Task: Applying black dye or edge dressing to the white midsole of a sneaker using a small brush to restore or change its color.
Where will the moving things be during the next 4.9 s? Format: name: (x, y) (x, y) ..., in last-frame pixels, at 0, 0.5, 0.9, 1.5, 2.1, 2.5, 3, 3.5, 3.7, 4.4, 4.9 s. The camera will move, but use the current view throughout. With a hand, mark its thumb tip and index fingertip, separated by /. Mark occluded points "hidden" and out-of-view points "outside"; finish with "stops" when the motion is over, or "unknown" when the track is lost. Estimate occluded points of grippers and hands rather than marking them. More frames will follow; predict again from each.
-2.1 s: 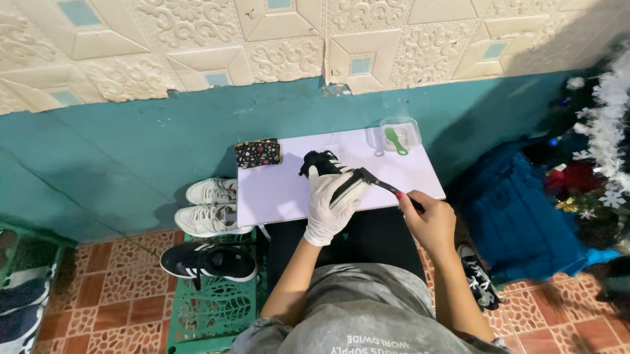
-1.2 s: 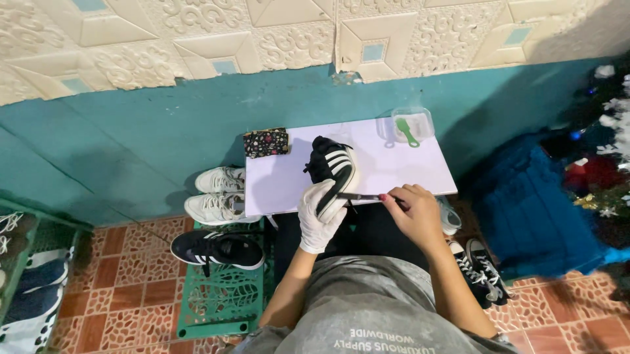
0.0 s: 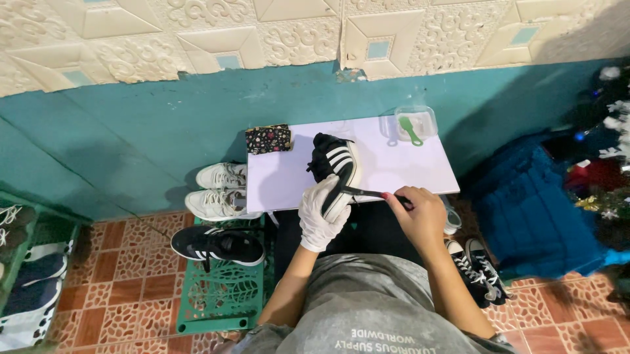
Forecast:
black sneaker with white stripes: (338, 168) (336, 163) (339, 163) (347, 165) (353, 167) (356, 168) (354, 167) (351, 166) stops
small black brush: (374, 195) (371, 188) (366, 198) (374, 193) (384, 187) (388, 189) (384, 193) (385, 189) (383, 193) (385, 189) (383, 184)
left hand: (349, 206)/(337, 180) (341, 203)/(327, 177) (339, 211)/(334, 176) (337, 211)/(343, 179) (336, 216)/(350, 182) (333, 219)/(353, 188) (329, 219)/(348, 190) (329, 216)/(343, 183) (329, 216)/(345, 184) (342, 205)/(338, 178) (339, 207)/(335, 177)
right hand: (386, 197)/(396, 199) (381, 189)/(388, 191) (373, 196)/(379, 195) (381, 192)/(388, 194) (395, 189)/(400, 190) (396, 190)/(399, 192) (394, 194)/(395, 196) (393, 190)/(396, 190) (391, 194)/(394, 194) (393, 190)/(398, 190) (392, 186)/(397, 188)

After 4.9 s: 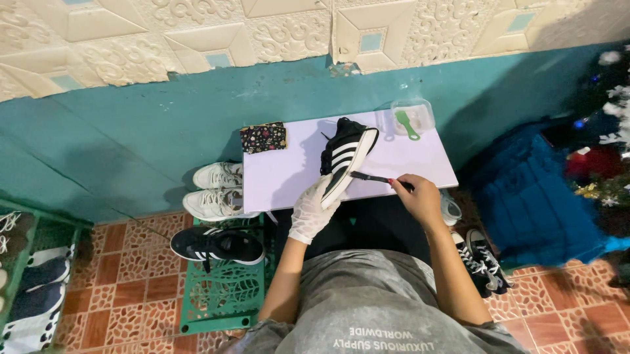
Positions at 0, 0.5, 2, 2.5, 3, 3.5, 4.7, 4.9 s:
black sneaker with white stripes: (345, 159) (353, 169) (355, 170) (356, 170) (356, 169) (355, 169) (360, 174) (360, 174)
small black brush: (381, 179) (387, 178) (386, 184) (393, 178) (396, 175) (399, 173) (409, 175) (412, 172)
left hand: (337, 204)/(331, 173) (334, 213)/(336, 183) (333, 215)/(336, 178) (332, 216)/(336, 179) (333, 215)/(339, 181) (333, 216)/(339, 182) stops
right hand: (390, 181)/(395, 182) (396, 181)/(401, 184) (396, 185)/(400, 187) (400, 181)/(407, 184) (404, 178)/(410, 183) (408, 176)/(413, 183) (417, 177)/(420, 183) (420, 175)/(423, 182)

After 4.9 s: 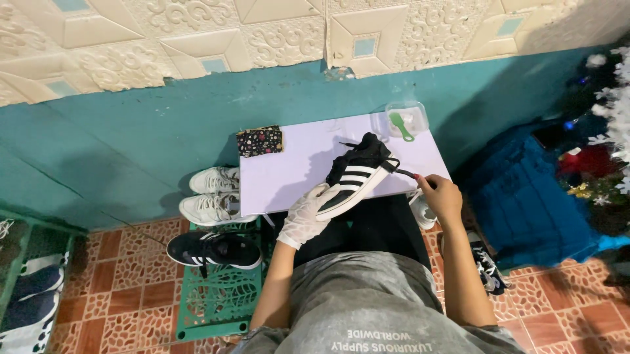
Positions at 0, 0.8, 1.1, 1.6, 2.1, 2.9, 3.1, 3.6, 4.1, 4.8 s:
small black brush: (408, 174) (409, 174) (392, 180) (394, 176) (394, 177) (385, 179) (380, 185) (390, 183) (410, 174) (416, 171)
right hand: (415, 176)/(419, 184) (417, 176)/(418, 187) (402, 184)/(403, 190) (402, 180)/(407, 183) (403, 180)/(408, 183) (394, 182)/(401, 183) (389, 186)/(395, 187) (399, 184)/(402, 188) (418, 178)/(423, 183) (425, 175)/(429, 182)

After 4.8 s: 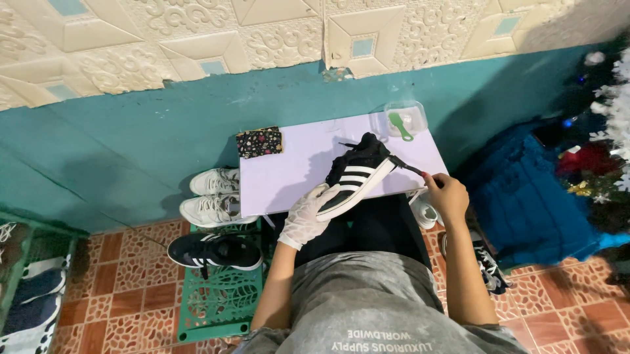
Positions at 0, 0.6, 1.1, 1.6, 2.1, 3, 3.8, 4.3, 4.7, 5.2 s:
small black brush: (415, 170) (412, 173) (409, 175) (403, 178) (402, 176) (402, 177) (414, 161) (406, 158) (405, 170) (419, 139)
right hand: (424, 174)/(428, 181) (418, 179)/(418, 186) (417, 181)/(415, 190) (413, 182)/(413, 190) (411, 180)/(416, 188) (411, 180)/(416, 186) (408, 173)/(409, 182) (397, 179)/(395, 178) (400, 191)/(388, 191) (425, 154)/(421, 144)

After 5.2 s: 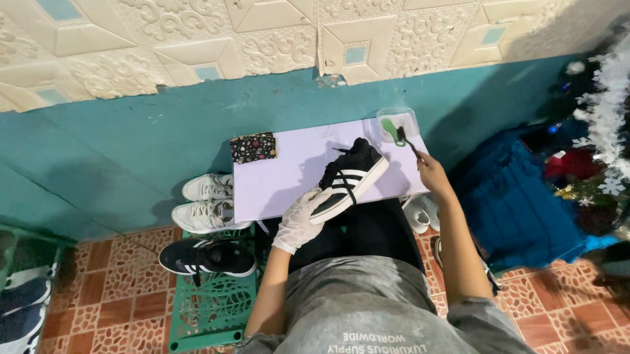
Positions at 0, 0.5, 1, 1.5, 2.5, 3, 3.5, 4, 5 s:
small black brush: (411, 146) (407, 134) (422, 107) (415, 136) (411, 176) (415, 176) (415, 174) (415, 171) (409, 171)
right hand: (417, 160)/(413, 150) (414, 146)/(411, 131) (428, 130)/(426, 109) (423, 154)/(419, 135) (420, 183)/(414, 171) (424, 185)/(419, 174) (423, 183)/(418, 171) (421, 177)/(417, 167) (420, 179)/(413, 171)

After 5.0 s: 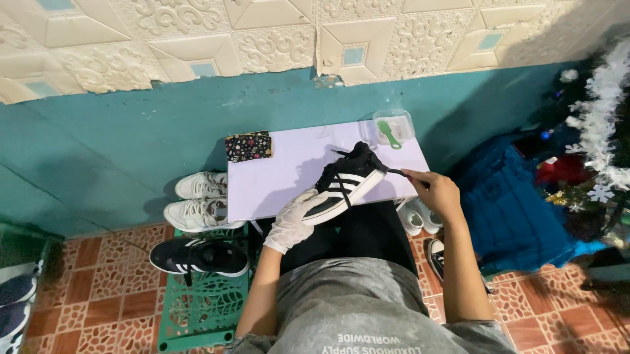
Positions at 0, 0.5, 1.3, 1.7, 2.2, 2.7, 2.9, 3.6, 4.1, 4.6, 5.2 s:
small black brush: (401, 172) (396, 173) (399, 171) (402, 170) (397, 172) (384, 177) (385, 166) (381, 164) (372, 166) (361, 165) (372, 167)
right hand: (412, 180)/(405, 172) (408, 180)/(402, 173) (413, 177)/(406, 169) (413, 176)/(407, 169) (411, 179)/(405, 171) (391, 183)/(383, 173) (397, 176)/(390, 167) (394, 175)/(386, 166) (382, 179)/(376, 170) (372, 178)/(364, 169) (379, 179)/(373, 167)

